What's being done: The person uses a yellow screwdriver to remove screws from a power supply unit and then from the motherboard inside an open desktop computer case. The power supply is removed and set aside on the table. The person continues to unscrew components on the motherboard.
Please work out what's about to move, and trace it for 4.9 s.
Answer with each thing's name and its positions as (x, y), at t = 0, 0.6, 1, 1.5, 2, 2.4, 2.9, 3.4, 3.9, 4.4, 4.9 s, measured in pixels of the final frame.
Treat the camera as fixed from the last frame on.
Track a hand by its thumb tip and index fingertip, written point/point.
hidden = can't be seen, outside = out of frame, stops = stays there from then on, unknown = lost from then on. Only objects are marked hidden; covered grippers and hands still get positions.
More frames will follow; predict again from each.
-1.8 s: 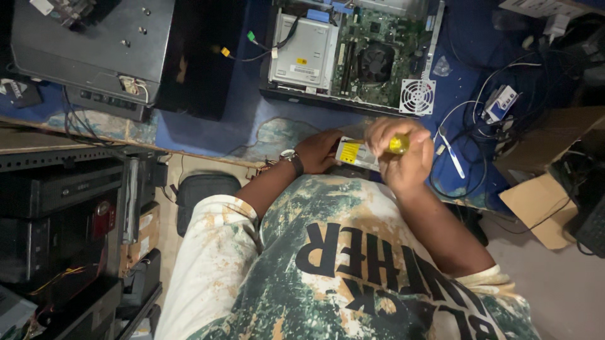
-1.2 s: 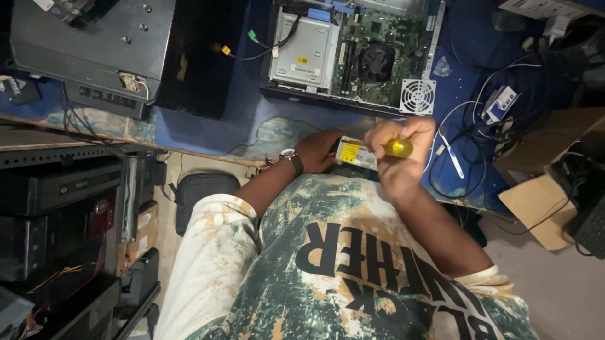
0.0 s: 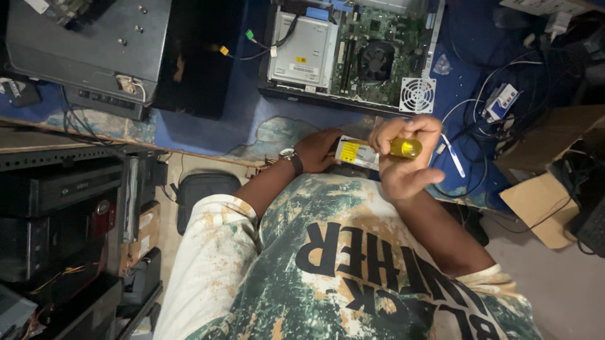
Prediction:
yellow screwdriver: (394, 145) (384, 143) (389, 142) (408, 146) (399, 143) (396, 141) (396, 144) (390, 153) (383, 154) (388, 153) (383, 151)
right hand: (431, 160)/(403, 132) (412, 148)/(395, 130) (415, 156)/(392, 134) (455, 159)/(420, 138) (444, 150)/(410, 134) (442, 150)/(407, 133) (440, 152)/(406, 136) (417, 166)/(391, 145) (416, 159)/(375, 158) (413, 167)/(387, 143) (398, 169)/(378, 146)

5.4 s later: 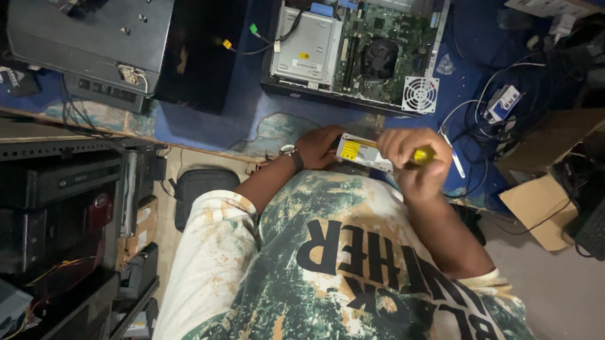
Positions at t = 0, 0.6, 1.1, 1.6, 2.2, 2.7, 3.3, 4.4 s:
yellow screwdriver: (408, 153) (477, 152) (480, 186) (494, 212) (492, 213) (481, 208) (447, 196) (274, 137)
grey power supply unit with yellow label and wires: (364, 153) (370, 155) (371, 159) (359, 152) (359, 152) (359, 152) (359, 152) (360, 169)
left hand: (344, 161)/(348, 128) (339, 163)/(344, 132) (342, 161)/(350, 133) (412, 164)/(433, 143) (424, 181)/(444, 168) (407, 145)/(415, 143) (401, 194)/(409, 185) (268, 169)/(270, 167)
right hand: (443, 169)/(403, 159) (566, 184)/(508, 174) (553, 221)/(509, 207) (581, 269)/(525, 250) (564, 261)/(530, 244) (548, 247)/(507, 236) (529, 220)/(489, 207) (356, 184)/(363, 155)

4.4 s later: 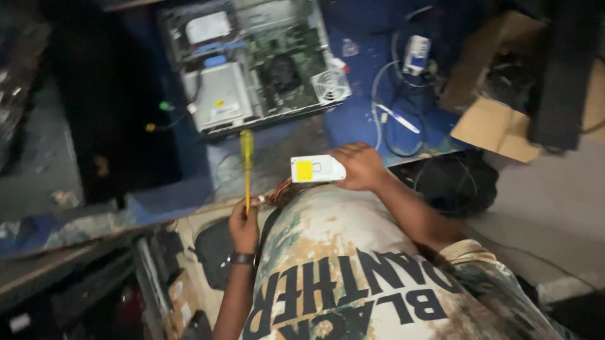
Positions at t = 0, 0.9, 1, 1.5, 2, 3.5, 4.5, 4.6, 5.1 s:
yellow screwdriver: (248, 172) (275, 148) (272, 145) (274, 146) (286, 149) (324, 167) (384, 169) (390, 163) (347, 143)
grey power supply unit with yellow label and wires: (319, 168) (550, 58) (547, 51) (513, 65) (510, 66) (536, 60) stops
open desktop computer case: (251, 61) (251, 61) (251, 61) (251, 61) (251, 61) (251, 61) (254, 64) (257, 68) (282, 102)
left hand: (254, 202)/(256, 199) (279, 177)/(279, 175) (277, 177)/(277, 175) (281, 175)/(282, 173) (291, 177)/(291, 176) (312, 173)/(309, 167) (298, 125)/(297, 114) (300, 132)/(300, 122) (328, 167)/(328, 155)
right hand: (334, 180)/(327, 152) (501, 103)/(536, 70) (498, 91)/(527, 67) (482, 97)/(506, 77) (466, 105)/(526, 66) (350, 175)/(361, 167) (399, 202)/(405, 214) (404, 195)/(410, 209) (372, 179)/(382, 192)

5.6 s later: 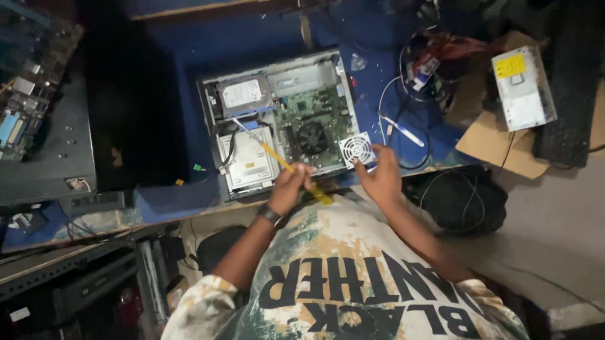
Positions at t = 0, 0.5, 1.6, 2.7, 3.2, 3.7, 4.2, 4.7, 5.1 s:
yellow screwdriver: (282, 161) (260, 171) (328, 149) (318, 116) (381, 155) (369, 146) (361, 140) (363, 143) (362, 152)
white square fan grille: (356, 150) (361, 141) (420, 92) stops
left hand: (303, 165)/(312, 171) (281, 177)/(286, 182) (327, 165)/(327, 142) (334, 126)/(338, 122) (345, 157)/(339, 165) (353, 153)/(361, 143) (348, 151)/(353, 142) (346, 152)/(352, 146) (343, 156)/(344, 151)
right hand: (356, 163)/(373, 149) (356, 140)/(355, 142) (411, 103)/(436, 88) (384, 141)/(371, 137) (399, 162)/(405, 146) (380, 145)/(382, 129) (369, 139)/(369, 124) (370, 144)/(371, 129) (355, 153)/(356, 143)

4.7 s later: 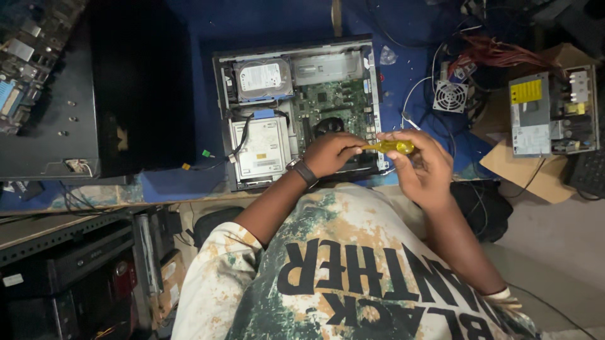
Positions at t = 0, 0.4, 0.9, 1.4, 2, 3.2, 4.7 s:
yellow screwdriver: (382, 146) (379, 156) (365, 157) (359, 152) hidden (352, 136) (372, 147)
left hand: (360, 152)/(367, 146) (356, 154)/(358, 149) (355, 156)/(350, 150) (361, 153)/(361, 148) (355, 157)/(358, 149) (344, 141)/(347, 135) (351, 154)/(358, 147)
right hand: (391, 150)/(395, 135) (375, 159)/(377, 148) (384, 161)/(375, 160) (373, 137)/(393, 158) (368, 136)/(382, 159) (365, 115)/(355, 129) (371, 132)/(382, 156)

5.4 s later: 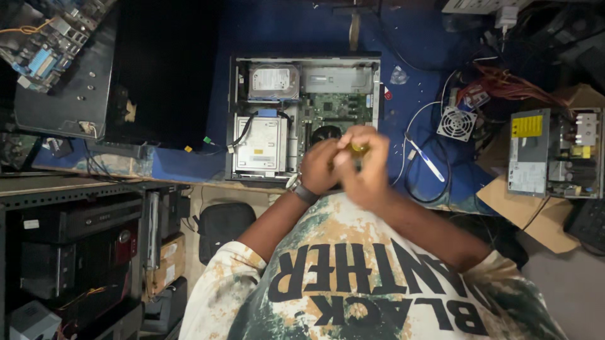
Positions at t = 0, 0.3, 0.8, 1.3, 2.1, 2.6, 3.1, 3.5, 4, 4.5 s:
yellow screwdriver: (355, 149) (356, 151) (358, 154) (359, 156) (361, 146) (368, 147) (360, 148) (356, 151) (348, 152) (350, 165)
left hand: (348, 160)/(345, 145) (352, 170)/(357, 153) (354, 163)/(351, 155) (353, 163)/(353, 153) (353, 155)/(354, 141) (358, 156)/(357, 148) (357, 156)/(357, 148) (358, 157)/(358, 151) (348, 161)/(352, 152) (346, 168)/(355, 158)
right hand: (347, 160)/(357, 147) (367, 154)/(376, 171) (359, 151)/(377, 167) (334, 168)/(355, 164) (353, 162)/(369, 131) (379, 164)/(359, 146) (356, 167)/(368, 120) (364, 161)/(381, 152) (346, 175)/(363, 148) (331, 173)/(339, 148)

